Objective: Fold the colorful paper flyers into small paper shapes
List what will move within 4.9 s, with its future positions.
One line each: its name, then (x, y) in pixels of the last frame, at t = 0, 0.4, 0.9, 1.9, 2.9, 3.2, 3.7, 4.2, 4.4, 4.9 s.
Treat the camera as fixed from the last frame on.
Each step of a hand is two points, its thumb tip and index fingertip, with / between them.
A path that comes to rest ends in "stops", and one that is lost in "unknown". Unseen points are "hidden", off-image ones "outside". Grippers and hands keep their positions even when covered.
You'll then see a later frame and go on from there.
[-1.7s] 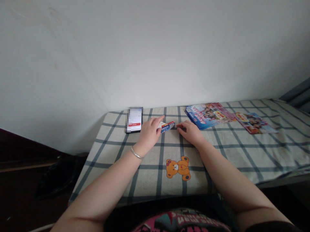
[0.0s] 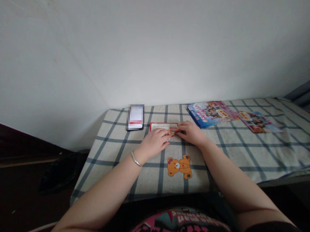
left hand: (168, 143)/(172, 138) (168, 143)/(172, 139) (168, 143)/(172, 140) (172, 144)/(174, 136) (172, 143)/(173, 136) (173, 143)/(174, 135) (167, 145)/(170, 140) (164, 143)/(169, 138) (162, 143)/(167, 130) (164, 143)/(166, 132)
right hand: (177, 133)/(175, 133) (176, 131)/(176, 133) (175, 131)/(176, 131) (178, 128)/(177, 119) (179, 128)/(178, 116) (177, 130)/(176, 117) (177, 130)/(177, 117) (177, 130)/(176, 116) (177, 131)/(175, 117) (177, 132)/(174, 129)

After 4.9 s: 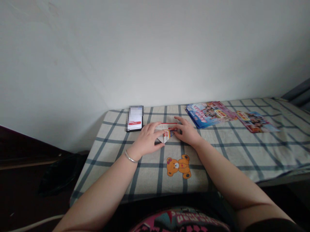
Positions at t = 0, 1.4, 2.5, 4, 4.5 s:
left hand: (163, 144)/(165, 133) (155, 132)/(161, 128) (160, 133)/(160, 122) (164, 138)/(164, 139) (160, 134)/(159, 132)

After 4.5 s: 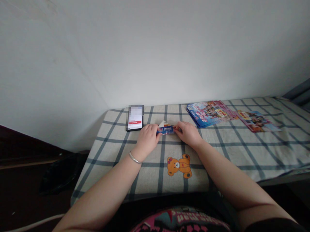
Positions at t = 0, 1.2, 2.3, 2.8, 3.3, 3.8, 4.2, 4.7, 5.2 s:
folded colorful paper flyer: (165, 129) (165, 125) (166, 133) (169, 133) (167, 134) (168, 135) (169, 135) (168, 133) (166, 129)
left hand: (160, 133)/(160, 131) (161, 133)/(165, 130) (162, 133)/(163, 132) (164, 138)/(168, 136) (160, 135)/(166, 133) (165, 141)/(168, 138) (165, 141)/(167, 137) (161, 138)/(166, 136) (160, 133)/(163, 132)
right hand: (175, 130)/(176, 131) (169, 137)/(166, 129) (173, 135)/(171, 135) (173, 134)/(171, 134) (175, 132)/(172, 131) stops

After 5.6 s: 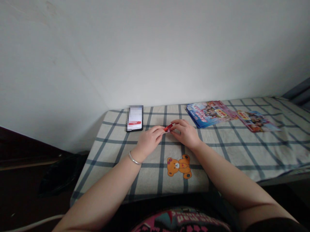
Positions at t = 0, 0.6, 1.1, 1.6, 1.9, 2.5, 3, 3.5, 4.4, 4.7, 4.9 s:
left hand: (161, 134)/(165, 133) (163, 137)/(167, 132) (161, 136)/(166, 134) (161, 135)/(164, 134) (163, 135)/(162, 133) (160, 132)/(160, 131) (158, 132)/(161, 129) (166, 143)/(172, 137) (165, 139)/(166, 131) (165, 139)/(166, 138) (165, 141)/(166, 141)
right hand: (172, 131)/(171, 131) (172, 133)/(171, 134) (172, 133)/(172, 134) (170, 134)/(169, 130) (171, 134)/(170, 134) (176, 130)/(176, 132) (177, 129)/(178, 131) (177, 130)/(176, 129) (172, 137)/(169, 137) stops

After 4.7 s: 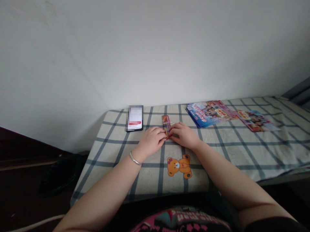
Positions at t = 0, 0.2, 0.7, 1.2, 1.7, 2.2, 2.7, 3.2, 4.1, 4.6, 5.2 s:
left hand: (165, 139)/(166, 138) (165, 141)/(167, 141) (165, 142)/(168, 142) (165, 141)/(167, 140) (164, 140)/(168, 139) (165, 140)/(168, 139) (167, 144)/(169, 140) (167, 143)/(165, 143) (166, 142)/(168, 142) (166, 143)/(166, 144) (167, 144)/(172, 143)
right hand: (171, 137)/(169, 137) (172, 137)/(170, 137) (171, 137)/(171, 137) (170, 136)/(171, 135) (170, 135)/(171, 134) (170, 134)/(171, 132) (171, 133)/(170, 132) (171, 133)/(170, 132) (175, 133)/(170, 124) (176, 132)/(171, 123) (178, 130)/(174, 121)

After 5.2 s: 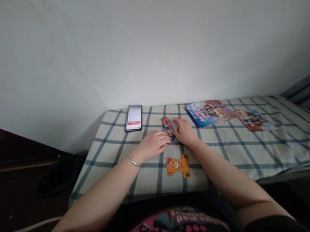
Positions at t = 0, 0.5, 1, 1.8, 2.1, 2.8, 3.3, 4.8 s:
folded colorful paper flyer: (169, 130) (169, 130) (167, 134) (166, 136) (167, 136) (165, 127) (171, 130) (168, 134)
left hand: (166, 144)/(171, 143) (162, 138)/(167, 131) (161, 136)/(161, 125) (161, 135)/(162, 127) (161, 134)/(161, 129) (155, 129)/(157, 127) (165, 139)/(167, 138) (163, 138)/(161, 139)
right hand: (177, 130)/(173, 121) (175, 132)/(171, 122) (172, 136)/(166, 126) (172, 136)/(164, 130) (173, 135)/(165, 129) (174, 131)/(169, 122) (177, 128)/(171, 127) (172, 133)/(167, 133)

